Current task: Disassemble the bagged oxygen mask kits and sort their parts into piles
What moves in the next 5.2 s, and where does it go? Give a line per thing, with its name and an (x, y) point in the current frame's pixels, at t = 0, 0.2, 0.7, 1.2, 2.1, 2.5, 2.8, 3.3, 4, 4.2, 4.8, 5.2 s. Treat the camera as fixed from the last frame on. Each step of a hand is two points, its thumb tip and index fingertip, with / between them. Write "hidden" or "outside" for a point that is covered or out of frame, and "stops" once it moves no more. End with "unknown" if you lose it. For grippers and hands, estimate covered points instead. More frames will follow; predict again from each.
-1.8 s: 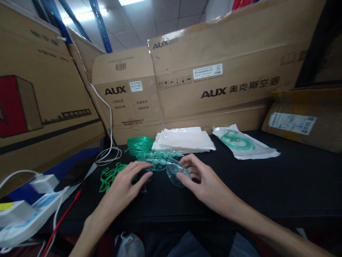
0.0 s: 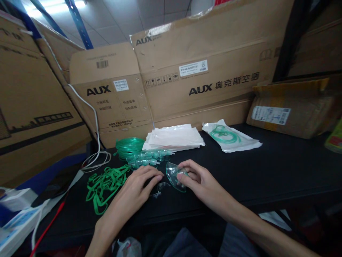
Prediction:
clear green oxygen mask: (177, 176) (179, 174) (186, 173) (183, 175) (185, 172) (184, 172) (185, 172) (184, 172) (183, 171) (183, 171) (183, 167) (187, 174)
metal nose clip: hidden hidden hidden hidden (176, 167) (173, 164) (174, 165) (173, 165) (172, 163) (173, 162) (174, 157) (179, 166)
left hand: (161, 178)/(165, 178) (168, 185)/(171, 183) (171, 159)/(173, 161) (175, 163)/(178, 165) (180, 173)/(183, 162) (177, 169)/(177, 161) (178, 171)/(178, 163) (179, 172)/(178, 162) (174, 166)/(177, 159) (174, 165)/(177, 158) (177, 161)/(175, 163) (182, 173)/(181, 174)
right hand: (176, 175)/(177, 171) (178, 174)/(179, 171) (183, 170)/(181, 168) (179, 176)/(176, 171) (180, 168)/(179, 166) (180, 169)/(178, 166) (180, 168)/(177, 164) (180, 168)/(177, 164) (181, 172)/(178, 164) (181, 172)/(178, 163) (180, 172)/(180, 163) (181, 166)/(178, 159)

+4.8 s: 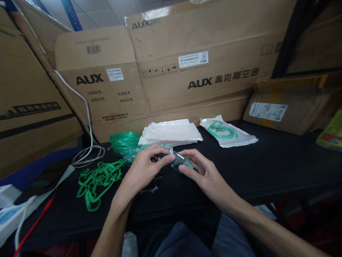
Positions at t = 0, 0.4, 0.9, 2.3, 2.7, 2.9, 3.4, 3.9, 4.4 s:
clear green oxygen mask: (181, 162) (186, 169) (184, 172) (180, 167) (178, 166) (177, 169) (175, 172) (176, 176) (175, 177)
metal nose clip: (172, 152) (177, 160) (178, 162) (175, 161) (173, 160) (172, 165) (169, 169) (170, 172) (170, 173)
left hand: (175, 156)/(173, 158) (180, 168)/(179, 169) (179, 165)/(180, 169) (176, 160)/(176, 164) (172, 161)/(172, 165) (170, 169)/(172, 173) (166, 172)/(168, 179) (169, 176)/(169, 178) (167, 176)/(169, 177)
right hand: (178, 167)/(179, 158) (180, 161)/(176, 154) (179, 165)/(179, 158) (180, 167)/(180, 154) (176, 167)/(176, 158) (174, 172)/(174, 165) (176, 173)/(170, 166) (175, 171)/(173, 171) (176, 173)/(172, 171)

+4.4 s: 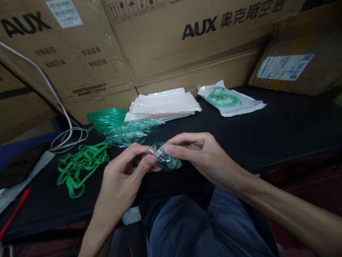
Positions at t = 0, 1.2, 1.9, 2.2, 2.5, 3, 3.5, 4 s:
clear green oxygen mask: (166, 156) (163, 153) (163, 169) (148, 159) (151, 163) (152, 161) (154, 163) (146, 166)
metal nose clip: (159, 151) (155, 150) (160, 168) (152, 153) (149, 157) (151, 157) (152, 158) (143, 158)
left hand: (156, 155)/(159, 156) (151, 155)/(153, 161) (150, 159)/(154, 160) (143, 159)/(142, 159) (145, 160)/(145, 161) (146, 163)/(146, 172) (148, 163)/(148, 171) (138, 160)/(139, 157)
right hand: (165, 151)/(161, 148) (163, 148)/(161, 139) (159, 141)/(152, 150) (156, 164)/(149, 141) (161, 171)/(148, 142) (162, 168)/(148, 150) (161, 169)/(144, 155) (145, 194)/(147, 157)

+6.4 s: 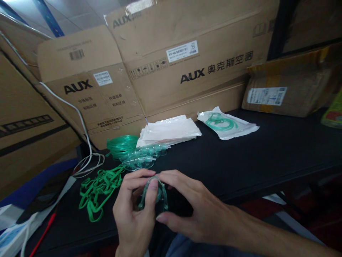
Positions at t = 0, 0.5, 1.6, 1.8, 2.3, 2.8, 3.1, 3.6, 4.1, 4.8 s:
clear green oxygen mask: (156, 193) (180, 154) (182, 160) (182, 160) (181, 162) (180, 162) (184, 158) (206, 149) (198, 155) (202, 149)
metal nose clip: (159, 183) (177, 160) (180, 167) (179, 168) (178, 170) (178, 170) (182, 164) (204, 155) (197, 157) (202, 150)
green elastic strap: hidden hidden hidden hidden (116, 174) (87, 144) (74, 123) (191, 166) (181, 167) (199, 166)
left hand: (151, 181)/(152, 185) (159, 187)/(165, 174) (113, 199)/(112, 190) (107, 197)/(108, 191) (118, 178)/(117, 177) (86, 143)/(82, 139) (88, 127)/(87, 120) (199, 180)/(204, 180) (179, 178)/(179, 176) (166, 174)/(167, 175)
right hand: (160, 221)/(151, 185) (182, 154)/(177, 149) (184, 159)/(179, 155) (183, 159)/(178, 154) (182, 161)/(179, 159) (181, 162)/(178, 159) (186, 156)/(182, 153) (215, 140)/(204, 145) (202, 145)/(195, 150) (208, 143)/(199, 142)

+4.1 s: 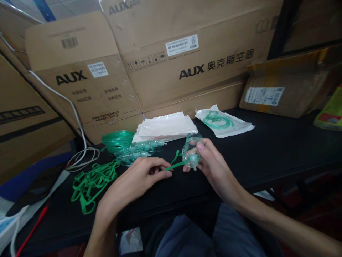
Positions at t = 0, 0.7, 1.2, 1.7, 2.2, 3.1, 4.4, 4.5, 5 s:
clear green oxygen mask: (192, 151) (197, 146) (195, 146) (195, 147) (195, 147) (188, 153) stops
metal nose clip: (191, 154) (197, 147) (195, 147) (195, 148) (194, 147) (188, 146) (180, 147) stops
green elastic strap: (175, 163) (193, 163) (197, 167) (191, 167) (190, 169) (180, 165) (170, 162) stops
left hand: (173, 174)/(173, 172) (160, 170)/(161, 170) (196, 181)/(204, 183) (198, 189)/(199, 188) (191, 194)/(188, 195) (179, 164)/(182, 165) (176, 165)/(177, 171) (176, 166)/(176, 171) (173, 162)/(173, 166)
right hand: (197, 142)/(190, 147) (203, 140)/(195, 139) (203, 141)/(193, 141) (202, 141)/(193, 141) (201, 142)/(194, 142) (187, 149)/(188, 148) (178, 167)/(184, 149) (178, 167)/(184, 149) (181, 160)/(181, 147)

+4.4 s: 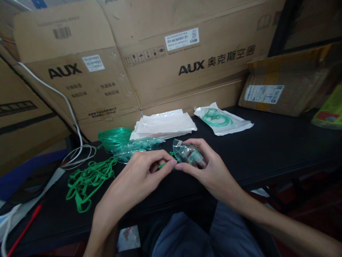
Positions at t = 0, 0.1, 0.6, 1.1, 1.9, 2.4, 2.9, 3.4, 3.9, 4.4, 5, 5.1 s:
clear green oxygen mask: (188, 153) (188, 154) (186, 152) (183, 152) (178, 152) (179, 151) (179, 155) (178, 155) (178, 156) (178, 157) (176, 159) (176, 159)
green elastic strap: (169, 160) (169, 160) (170, 160) (170, 163) (181, 157) (175, 159) (176, 160) (174, 158) (173, 158) (175, 159) (176, 154) (176, 154)
left hand: (175, 163)/(175, 168) (174, 163)/(175, 169) (172, 159)/(172, 164) (176, 159)/(178, 166) (180, 160)/(181, 164) (185, 162)/(181, 146) (182, 163)/(186, 156) (177, 161)/(178, 155) (177, 162)/(178, 156) (179, 161)/(179, 157) (172, 159)/(173, 154) (172, 159)/(173, 154)
right hand: (177, 164)/(183, 146) (177, 165)/(183, 147) (180, 157)/(180, 144) (178, 159)/(176, 143) (181, 162)/(181, 158) (183, 158)/(185, 160) (182, 156)/(187, 160) (183, 154)/(187, 158) (179, 162)/(182, 156) (181, 158)/(185, 161) (191, 145)/(196, 149) (192, 145)/(196, 149)

